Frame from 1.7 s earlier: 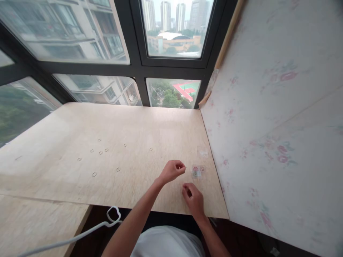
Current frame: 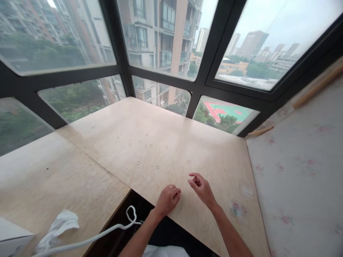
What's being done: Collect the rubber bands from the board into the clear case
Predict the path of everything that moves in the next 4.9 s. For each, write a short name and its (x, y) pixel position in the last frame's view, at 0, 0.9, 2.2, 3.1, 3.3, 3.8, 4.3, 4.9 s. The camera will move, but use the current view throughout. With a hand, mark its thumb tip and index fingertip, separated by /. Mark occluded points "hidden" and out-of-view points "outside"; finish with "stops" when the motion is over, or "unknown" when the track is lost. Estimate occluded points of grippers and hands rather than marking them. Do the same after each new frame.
yellow rubber band: (140, 141) (140, 141) (153, 144) (237, 205) (245, 211) hidden hidden hidden
left hand: (178, 191)/(181, 193) (178, 192)/(180, 193) (177, 189)/(179, 191) (181, 191)/(180, 191) (181, 191)/(180, 191) (181, 189)/(181, 189) (160, 177)/(159, 176) (138, 165)/(138, 164)
right hand: (190, 179)/(189, 176) (143, 142)/(140, 141) (153, 144)/(156, 147) (235, 205)/(233, 206) (243, 213)/(242, 214) (243, 211)/(240, 211) (231, 227)/(229, 224) (226, 226)/(226, 223)

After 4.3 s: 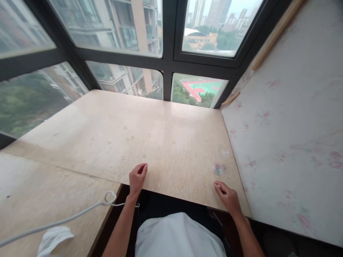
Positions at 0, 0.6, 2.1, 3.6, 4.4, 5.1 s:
yellow rubber band: (123, 158) hidden (152, 156) (220, 169) hidden hidden
left hand: (147, 166)/(147, 165) (122, 161)/(123, 160) (152, 160)/(149, 160) (221, 170)/(222, 169) (208, 179)/(201, 187) (195, 189)/(191, 197)
right hand: (215, 185)/(214, 183) (212, 186)/(212, 184) (212, 184)/(212, 183) (216, 181)/(212, 180) (211, 185)/(209, 177) (198, 193)/(196, 192)

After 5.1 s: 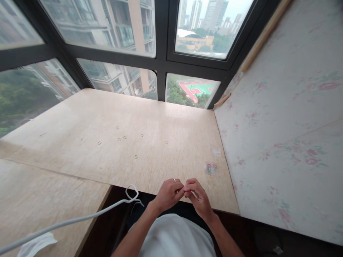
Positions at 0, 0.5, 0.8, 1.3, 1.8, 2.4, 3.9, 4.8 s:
left hand: (185, 188)/(180, 197) (181, 192)/(178, 202) (178, 193)/(175, 202) (176, 193)/(173, 200) (179, 191)/(172, 201) (178, 185)/(174, 195) (177, 173)/(174, 180) (178, 177)/(176, 186)
right hand: (187, 192)/(185, 191) (183, 196)/(181, 199) (180, 197)/(178, 198) (179, 192)/(177, 199) (180, 191)/(177, 194) (185, 186)/(181, 190) (179, 173)/(178, 178) (183, 177)/(179, 180)

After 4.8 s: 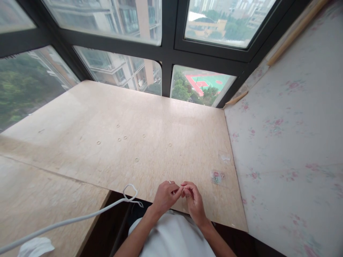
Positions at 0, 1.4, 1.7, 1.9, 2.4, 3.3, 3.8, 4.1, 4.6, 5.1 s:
yellow rubber band: (137, 160) (137, 160) (137, 160) (137, 160) (137, 160) (137, 159) (156, 161) (179, 166) (197, 174) (218, 180)
left hand: (181, 187)/(179, 197) (172, 209)/(169, 219) (174, 206)/(169, 217) (170, 203)/(167, 210) (159, 207)/(162, 208) (163, 197)/(167, 197) (163, 195)/(167, 195) (165, 192)/(167, 193) (168, 190)/(168, 190) (173, 186)/(172, 185)
right hand: (188, 189)/(183, 192) (181, 213)/(180, 220) unknown

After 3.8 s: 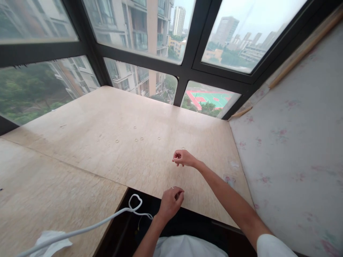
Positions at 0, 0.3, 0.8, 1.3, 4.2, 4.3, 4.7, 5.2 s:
yellow rubber band: (173, 161) (197, 166) (214, 174) (232, 181) hidden hidden hidden hidden
yellow rubber band: (136, 140) (136, 140) (136, 140) (136, 140) (136, 145) (142, 144) (190, 149) hidden
left hand: (181, 193)/(184, 194) (183, 190)/(184, 193) (186, 189)/(184, 190) (190, 186)/(188, 185) (138, 146)/(136, 147) (144, 144)/(141, 145) (192, 150)/(189, 149) (240, 181)/(239, 183)
right hand: (175, 161)/(175, 161) (198, 164)/(199, 165) (215, 174)/(215, 174) (235, 182)/(235, 181) unknown

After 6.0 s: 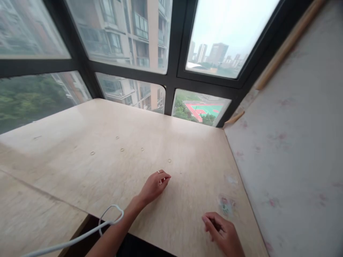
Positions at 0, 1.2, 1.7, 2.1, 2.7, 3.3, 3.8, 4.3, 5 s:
yellow rubber band: (117, 138) (117, 140) (148, 148) (221, 181) (245, 204) (241, 203) hidden hidden hidden
left hand: (168, 179)/(171, 180) (161, 182)/(164, 183) (158, 179)/(162, 178) (159, 176)/(162, 177) (161, 176)/(162, 176) (161, 175)/(162, 175) (161, 175)/(162, 176) (168, 161)/(168, 159) (170, 165)/(169, 166)
right hand: (204, 218)/(202, 223) (119, 141)/(121, 142) (149, 150)/(149, 150) (219, 180)/(222, 184) (243, 202)/(241, 204) (241, 201)/(239, 203) (223, 215)/(220, 213) (209, 223)/(205, 220) (211, 223)/(205, 221)

